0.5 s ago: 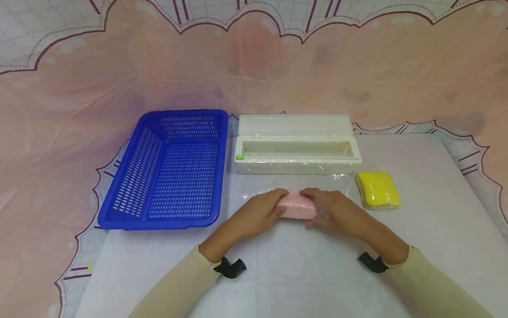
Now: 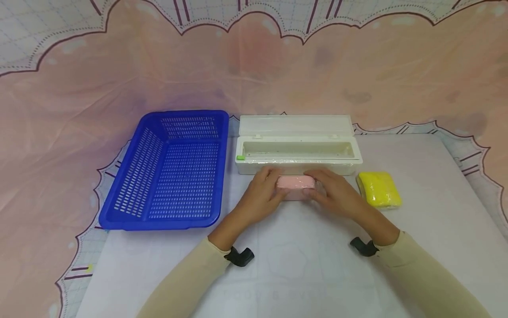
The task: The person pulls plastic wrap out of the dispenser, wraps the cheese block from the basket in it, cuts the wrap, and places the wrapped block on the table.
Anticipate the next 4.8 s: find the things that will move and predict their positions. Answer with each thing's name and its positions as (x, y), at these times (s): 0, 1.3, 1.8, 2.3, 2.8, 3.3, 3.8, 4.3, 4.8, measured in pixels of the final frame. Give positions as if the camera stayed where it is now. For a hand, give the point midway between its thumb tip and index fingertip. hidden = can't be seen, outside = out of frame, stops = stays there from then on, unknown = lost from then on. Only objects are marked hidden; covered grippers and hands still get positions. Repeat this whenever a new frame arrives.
green cutter slider: (240, 157) (240, 157) (240, 157) (241, 158) (243, 158) hidden hidden hidden (317, 158)
left hand: (280, 180) (258, 170) (235, 162) stops
right hand: (298, 183) (289, 169) (247, 153) (238, 154) (243, 153) (263, 153) (292, 155) (312, 152) (318, 157)

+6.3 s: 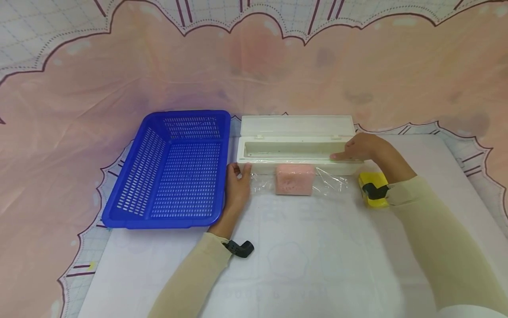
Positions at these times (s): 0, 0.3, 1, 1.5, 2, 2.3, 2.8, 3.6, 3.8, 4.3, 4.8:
pink cheese block: (294, 179) (294, 179) (294, 179) (294, 179) (294, 179) (294, 179) (295, 179) (295, 187) (292, 195) (298, 216) (297, 215)
clear plastic wrap sheet: (298, 180) (298, 180) (298, 180) (298, 180) (298, 180) (298, 180) (295, 180) (295, 186) (292, 194) (296, 219) (295, 221)
right hand: (334, 159) (340, 159) (350, 159) (352, 158) (357, 161) (355, 158) (309, 172) (301, 177) (298, 185) (307, 186) (304, 205)

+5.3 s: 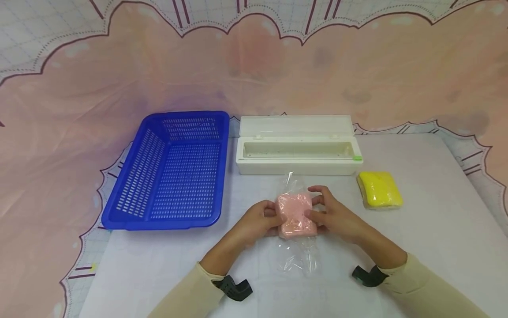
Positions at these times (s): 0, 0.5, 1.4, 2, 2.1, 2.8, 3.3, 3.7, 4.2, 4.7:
clear plastic wrap sheet: (296, 222) (293, 219) (292, 217) (292, 210) (292, 209) (293, 206) stops
left hand: (279, 215) (273, 206) (281, 240) (284, 229) (284, 226) (285, 216) (285, 218) (284, 211) (282, 210) (282, 231)
right hand: (300, 201) (301, 204) (296, 246) (295, 229) (295, 223) (292, 217) (292, 218) (289, 221) (289, 222) (289, 234)

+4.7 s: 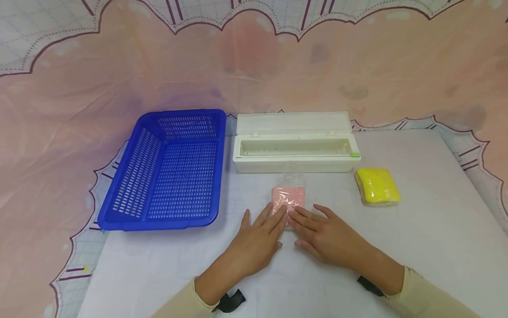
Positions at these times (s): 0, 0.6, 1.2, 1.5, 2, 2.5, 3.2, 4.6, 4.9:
pink cheese block: (288, 206) (289, 206) (283, 205) stops
clear plastic wrap sheet: (288, 202) (289, 202) (287, 201) (285, 199) (283, 204) (285, 208) (279, 212) (277, 204) (281, 205)
left hand: (280, 229) (281, 226) (269, 216) (275, 220) (273, 217) (269, 213) (264, 206) (269, 221) (271, 214)
right hand: (287, 233) (290, 230) (294, 209) (297, 206) (293, 206) (293, 207) (289, 216) (280, 228) (278, 222)

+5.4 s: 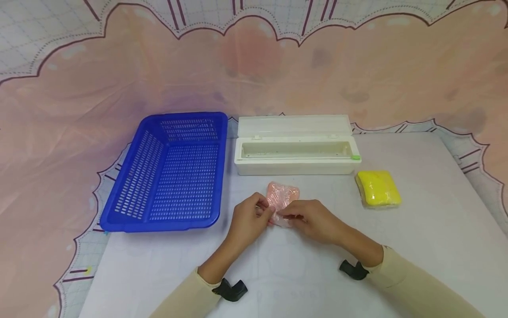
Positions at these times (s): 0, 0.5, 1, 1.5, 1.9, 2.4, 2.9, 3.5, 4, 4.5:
pink cheese block: (283, 204) (280, 202) (281, 202) (283, 208) (289, 223) (294, 218) (303, 207) (329, 192) (332, 189) (333, 190)
clear plastic wrap sheet: (283, 206) (280, 202) (281, 202) (283, 208) (289, 223) (294, 218) (303, 207) (329, 192) (332, 189) (333, 190)
left hand: (268, 211) (273, 213) (272, 214) (274, 212) (281, 217) (281, 212) (283, 201) (311, 188) (316, 190) (315, 192)

